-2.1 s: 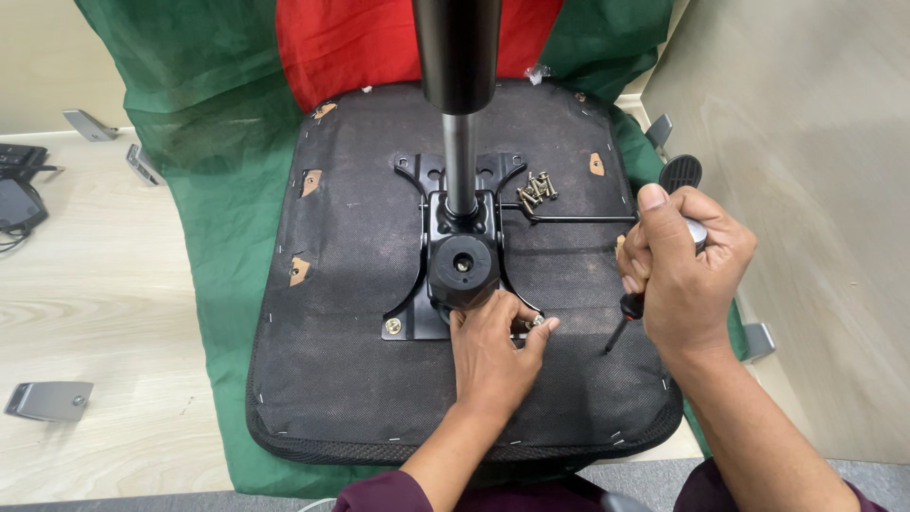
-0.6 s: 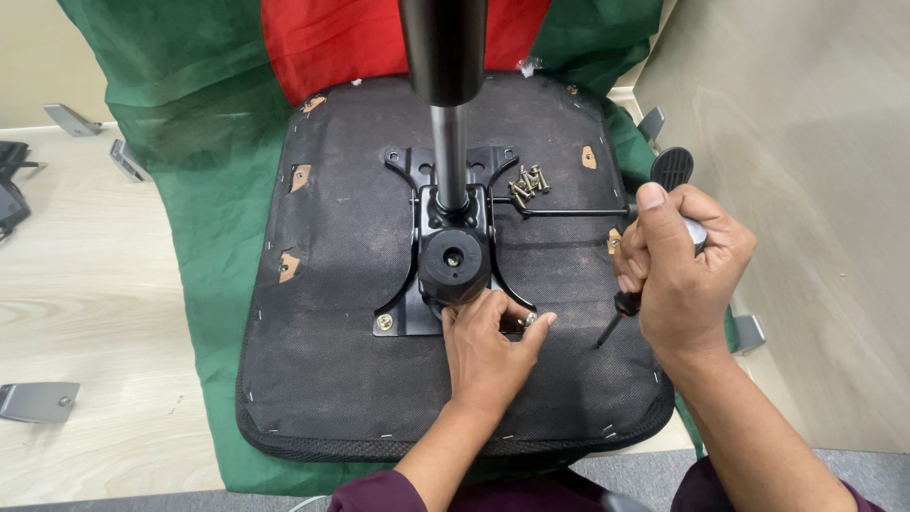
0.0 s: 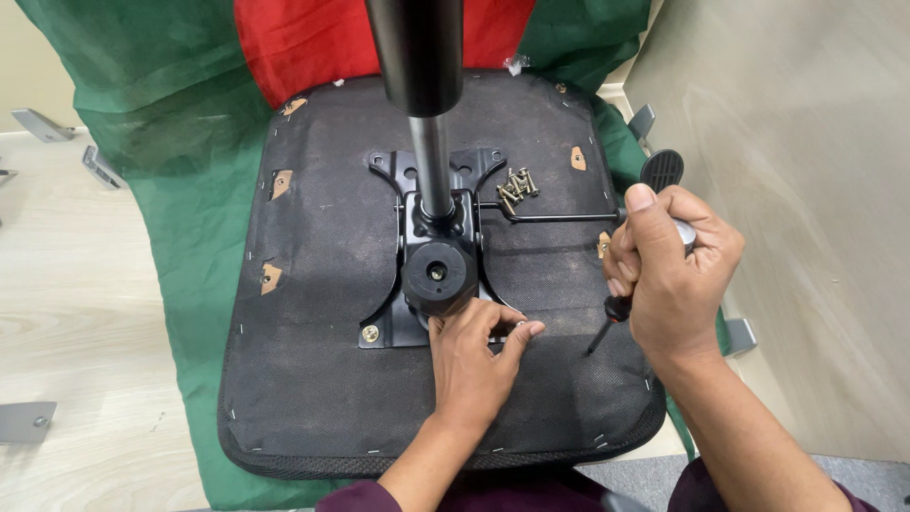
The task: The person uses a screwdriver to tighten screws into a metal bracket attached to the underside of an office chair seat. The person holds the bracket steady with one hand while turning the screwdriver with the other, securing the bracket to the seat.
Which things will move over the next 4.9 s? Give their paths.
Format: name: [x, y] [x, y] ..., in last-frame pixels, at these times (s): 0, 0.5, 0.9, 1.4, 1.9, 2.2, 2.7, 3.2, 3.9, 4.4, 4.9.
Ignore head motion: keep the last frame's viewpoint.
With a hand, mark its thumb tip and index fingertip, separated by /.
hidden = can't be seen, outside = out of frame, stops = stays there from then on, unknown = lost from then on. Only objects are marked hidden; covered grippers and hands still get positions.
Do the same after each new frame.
black and red screwdriver: [620, 304] [616, 311] [614, 321] [620, 319] [638, 322] [633, 323] [634, 326] [636, 322] [634, 319] [660, 309] [623, 297]
brass screw: [522, 327] [512, 326] [482, 319] [507, 322] [509, 322] [513, 320] [514, 320] [510, 320] [509, 318] [519, 324] [519, 327]
left hand: [541, 327]/[518, 328] [515, 319]/[507, 313] [482, 323]/[478, 319] [510, 343]/[513, 328] [504, 328]/[502, 316] [508, 321]/[506, 309] [516, 320]/[512, 305] [507, 323]/[501, 310] [507, 319]/[503, 310] [513, 328]/[512, 321] [532, 345]/[516, 315]
right hand: [637, 190]/[642, 249] [635, 194]/[644, 254] [627, 213]/[637, 271] [653, 205]/[654, 275] [696, 209]/[683, 282] [679, 215]/[671, 288] [676, 214]/[671, 288] [687, 213]/[678, 286] [684, 208]/[674, 278] [759, 201]/[731, 266] [701, 177]/[688, 222]

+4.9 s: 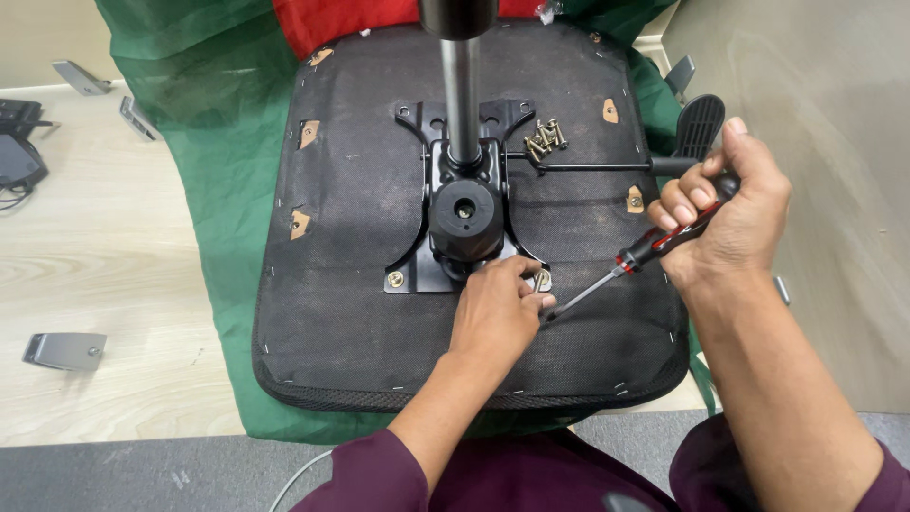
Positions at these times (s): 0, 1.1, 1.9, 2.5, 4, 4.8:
black and red screwdriver: [648, 247] [628, 319] [629, 328] [632, 328] [619, 260] [474, 255]
brass screw: [539, 282] [548, 288] [558, 279] [556, 282] [539, 172] [539, 172]
left hand: [551, 299]/[536, 269] [554, 310]/[542, 284] [562, 287]/[548, 279] [553, 270]/[550, 277] [392, 297]/[389, 285] [409, 281]/[399, 269]
right hand: [740, 118]/[723, 167] [560, 283]/[557, 271] [565, 283]/[560, 273] [561, 291]/[550, 275] [549, 174]/[555, 173] [526, 107]/[514, 178]

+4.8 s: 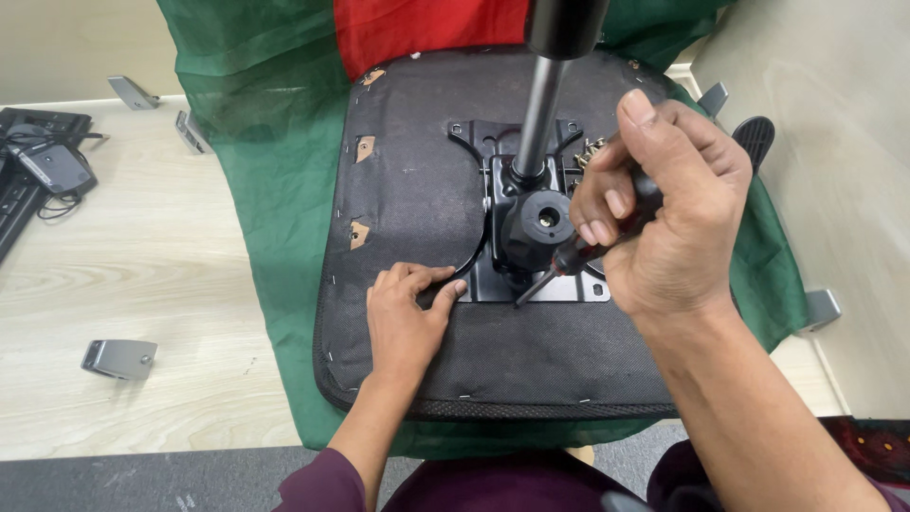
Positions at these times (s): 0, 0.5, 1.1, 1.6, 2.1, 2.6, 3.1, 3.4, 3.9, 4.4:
black and red screwdriver: [580, 249] [560, 250] [659, 117] [589, 35] [497, 32] outside [517, 172] [554, 202] [511, 233] [484, 231]
right hand: [649, 108]/[624, 176] [673, 129]/[608, 206] [717, 120]/[676, 102] [680, 30]/[567, 13] [559, 39]/[501, 26] [498, 10]/[419, 12] [592, 136]/[598, 147] [630, 159]/[661, 153] [532, 211]/[560, 194] [484, 210]/[500, 185]

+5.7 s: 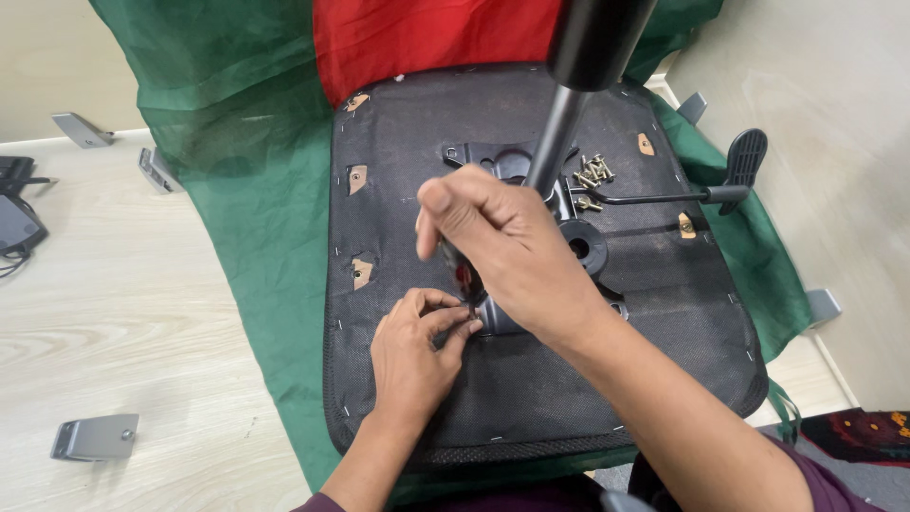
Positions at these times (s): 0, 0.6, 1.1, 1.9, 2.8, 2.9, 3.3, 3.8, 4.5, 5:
black and red screwdriver: [462, 270] [469, 274] [474, 277] [494, 268] [501, 262] [497, 262] [501, 257] [506, 254] [511, 253] [509, 261]
right hand: [439, 186]/[433, 248] [405, 234]/[451, 307] [422, 216]/[464, 209] [465, 253]/[460, 204] [496, 234]/[497, 184] [493, 233]/[491, 186] [512, 225]/[486, 190] [513, 224]/[493, 183] [527, 210]/[509, 175] [505, 233]/[506, 178]

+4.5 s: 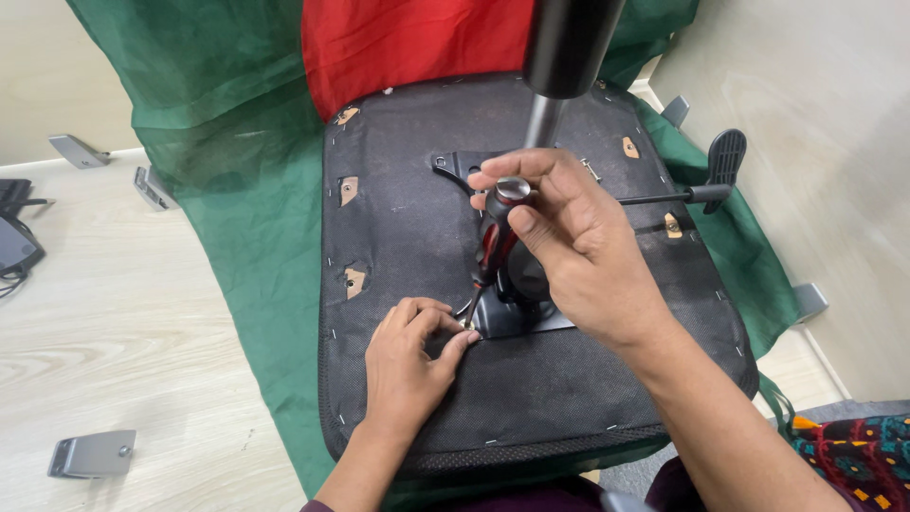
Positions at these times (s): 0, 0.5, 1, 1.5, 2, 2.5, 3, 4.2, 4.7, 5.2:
left hand: [473, 338]/[451, 332] [472, 332]/[460, 321] [472, 332]/[463, 309] [474, 330]/[460, 321] [452, 336]/[452, 324] [452, 331]/[450, 326] [452, 332]/[450, 326] [452, 331]/[458, 320] stops
right hand: [504, 215]/[485, 182] [484, 237]/[483, 186] [513, 220]/[489, 199] [530, 202]/[494, 186] [536, 199]/[506, 180] [512, 226]/[492, 212] [487, 254]/[486, 213] [500, 238]/[505, 196] [539, 199]/[516, 169] [543, 195]/[525, 163]

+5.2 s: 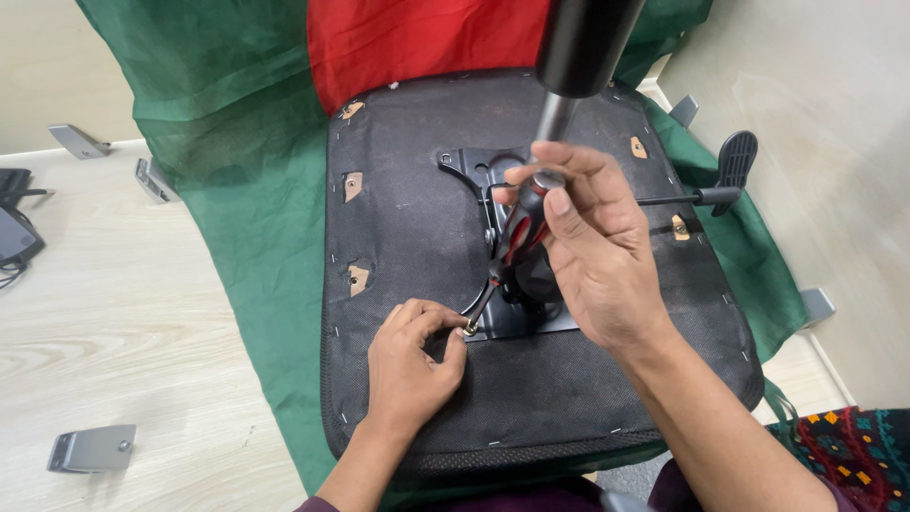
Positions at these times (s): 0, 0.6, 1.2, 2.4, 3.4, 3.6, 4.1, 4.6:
right hand: [556, 200]/[538, 167] [559, 194]/[535, 170] [557, 196]/[536, 173] [541, 201]/[538, 174] [560, 187]/[545, 159] [535, 202]/[540, 176] [543, 197]/[540, 167] [556, 196]/[540, 172]

